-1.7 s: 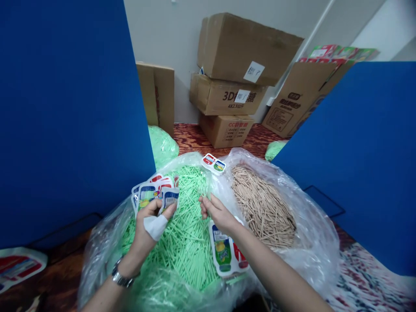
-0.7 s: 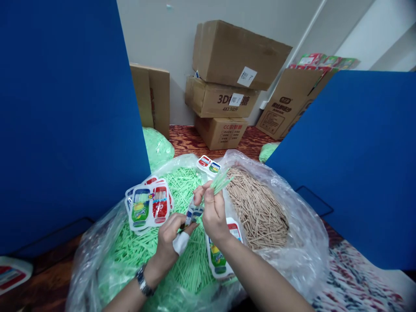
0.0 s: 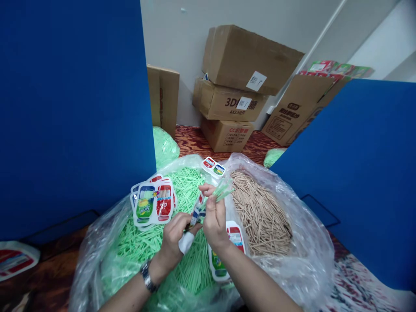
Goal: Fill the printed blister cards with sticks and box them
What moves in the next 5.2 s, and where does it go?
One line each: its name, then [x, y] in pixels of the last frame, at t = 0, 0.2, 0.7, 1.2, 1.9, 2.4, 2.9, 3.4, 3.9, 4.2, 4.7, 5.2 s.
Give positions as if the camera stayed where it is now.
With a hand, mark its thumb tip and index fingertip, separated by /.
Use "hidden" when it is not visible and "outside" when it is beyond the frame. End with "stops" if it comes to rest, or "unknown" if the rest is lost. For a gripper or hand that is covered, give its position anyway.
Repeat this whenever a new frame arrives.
printed soda-can pouch: [198, 211] [196, 211] [190, 215] [190, 215] [175, 206] [180, 208] [181, 218] [190, 216] [191, 215] [187, 216] [185, 218] [159, 201]
right hand: [212, 196]/[204, 196] [208, 199]/[201, 196] [200, 207]/[188, 194] [204, 197]/[203, 192] [191, 229]/[190, 231] [214, 204]/[210, 198] [205, 213]/[190, 204] [206, 206]/[209, 184] [203, 206]/[210, 187] [199, 209]/[198, 195] [196, 214]/[191, 210] [205, 209]/[199, 199]

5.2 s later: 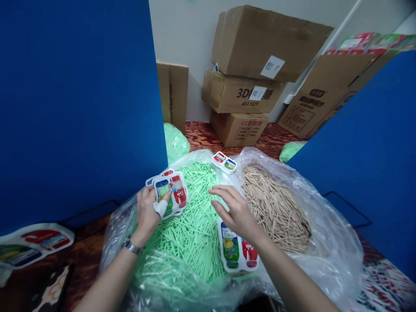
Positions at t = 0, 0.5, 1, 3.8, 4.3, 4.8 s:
printed soda-can pouch: [171, 193] [172, 197] [176, 197] [176, 203] stops
printed soda-can pouch: [239, 247] [239, 244] [239, 242] [225, 219] [226, 217] [227, 213]
bunch of brown sticks: hidden hidden hidden [263, 176] [271, 182] [261, 191]
left hand: [170, 193]/[164, 190] [168, 189]/[160, 176] [195, 207]/[195, 193] [238, 228]/[233, 228] [237, 224]/[234, 223] [231, 221]/[230, 219]
right hand: [217, 202]/[210, 192] [241, 225]/[246, 218] [245, 228]/[249, 219] [262, 176]/[257, 178] [270, 174]/[263, 178] [258, 191]/[250, 190]

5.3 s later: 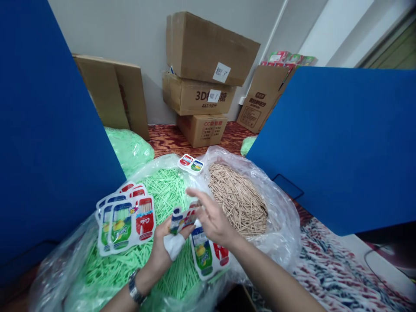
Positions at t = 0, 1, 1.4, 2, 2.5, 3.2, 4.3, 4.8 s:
printed soda-can pouch: [132, 222] [132, 222] [132, 222] [132, 222] [139, 230] [130, 216] stops
printed soda-can pouch: [184, 219] [123, 217] [113, 223] [121, 221] [119, 213] [127, 205] [152, 188] [154, 194]
bunch of green sticks: hidden hidden hidden hidden hidden [180, 210] [174, 200] [175, 206]
left hand: [191, 228]/[188, 222] [129, 228]/[113, 239] [119, 235]/[104, 247] [125, 234]/[111, 247] [123, 228]/[110, 242] [134, 214]/[127, 224] [155, 196]/[150, 206] [157, 204]/[151, 214]
right hand: [199, 210]/[190, 191] [160, 219]/[157, 210] [123, 287]/[151, 257] [138, 263]/[148, 257] [170, 241]/[171, 238] [181, 218]/[188, 223] [172, 211]/[169, 212] [174, 213]/[172, 218]

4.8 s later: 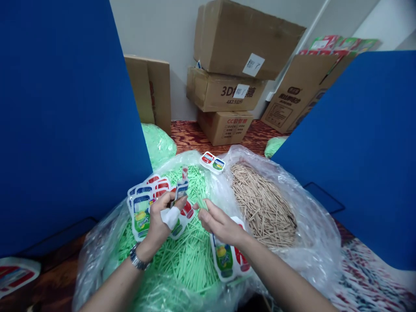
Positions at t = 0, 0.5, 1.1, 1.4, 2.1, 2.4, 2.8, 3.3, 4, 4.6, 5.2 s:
printed soda-can pouch: [182, 188] [199, 206] [189, 202] [181, 201] [181, 205] [184, 205] [189, 211] [189, 219] [195, 215] [186, 228] [173, 216]
bunch of green sticks: [202, 203] [225, 179] hidden hidden hidden hidden hidden hidden hidden hidden hidden
left hand: [184, 199]/[179, 207] [197, 219]/[192, 224] [189, 216]/[183, 219] [181, 216]/[178, 218] [180, 218]/[176, 221] [180, 224]/[179, 224] [186, 227]/[184, 228] [192, 228]/[189, 230] [185, 218]/[182, 223] [185, 235]/[182, 224] [170, 233]/[160, 220]
right hand: [202, 210]/[198, 214] [220, 182]/[212, 185] [216, 188]/[208, 179] [196, 226]/[195, 222] [183, 236]/[183, 236] [193, 237]/[194, 238] [228, 200]/[230, 183] [199, 219]/[191, 210] [208, 202]/[209, 201] [191, 213]/[192, 208] [176, 202]/[178, 187]

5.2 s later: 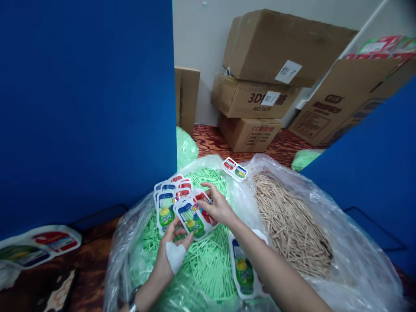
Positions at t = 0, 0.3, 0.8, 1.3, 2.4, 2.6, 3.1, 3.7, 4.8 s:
printed soda-can pouch: [196, 215] [178, 213] [178, 213] [177, 212] [176, 210] [173, 210] [173, 204] hidden [210, 222]
stack of printed pouches: [171, 200] [174, 204] [174, 204] [173, 205] [172, 205] [171, 204] [171, 201] [184, 208] [204, 212]
left hand: [192, 231]/[182, 217] [170, 217]/[161, 206] [169, 218]/[159, 201] [168, 217]/[157, 200] [166, 217]/[157, 204] [168, 211]/[159, 197] [165, 208]/[150, 193] [179, 220]/[165, 188] [211, 223]/[203, 204]
right hand: [199, 202]/[201, 188] [185, 199]/[187, 193] [180, 200]/[188, 194] [180, 200]/[186, 187] [179, 199]/[181, 184] [176, 196]/[178, 183] [172, 194]/[178, 171] [199, 226]/[208, 186] [303, 218]/[273, 180]

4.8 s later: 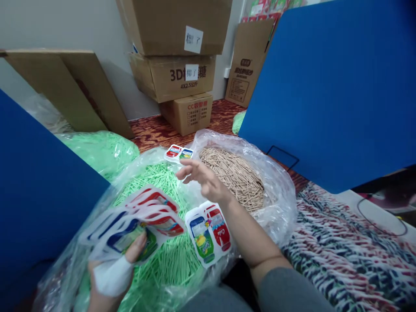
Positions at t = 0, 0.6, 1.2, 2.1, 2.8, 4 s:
stack of printed pouches: [133, 225] [214, 232] [212, 236] [215, 235] [208, 240] [203, 242]
left hand: [144, 232]/[134, 216] [207, 248]/[196, 213] [211, 255]/[186, 214] [209, 251]/[197, 221] [205, 249]/[201, 228] [205, 249]/[202, 230]
right hand: [202, 191]/[183, 163] [222, 248]/[222, 211] [220, 255]/[225, 209] [220, 244]/[223, 221] [215, 260]/[207, 239] [209, 265]/[202, 244]

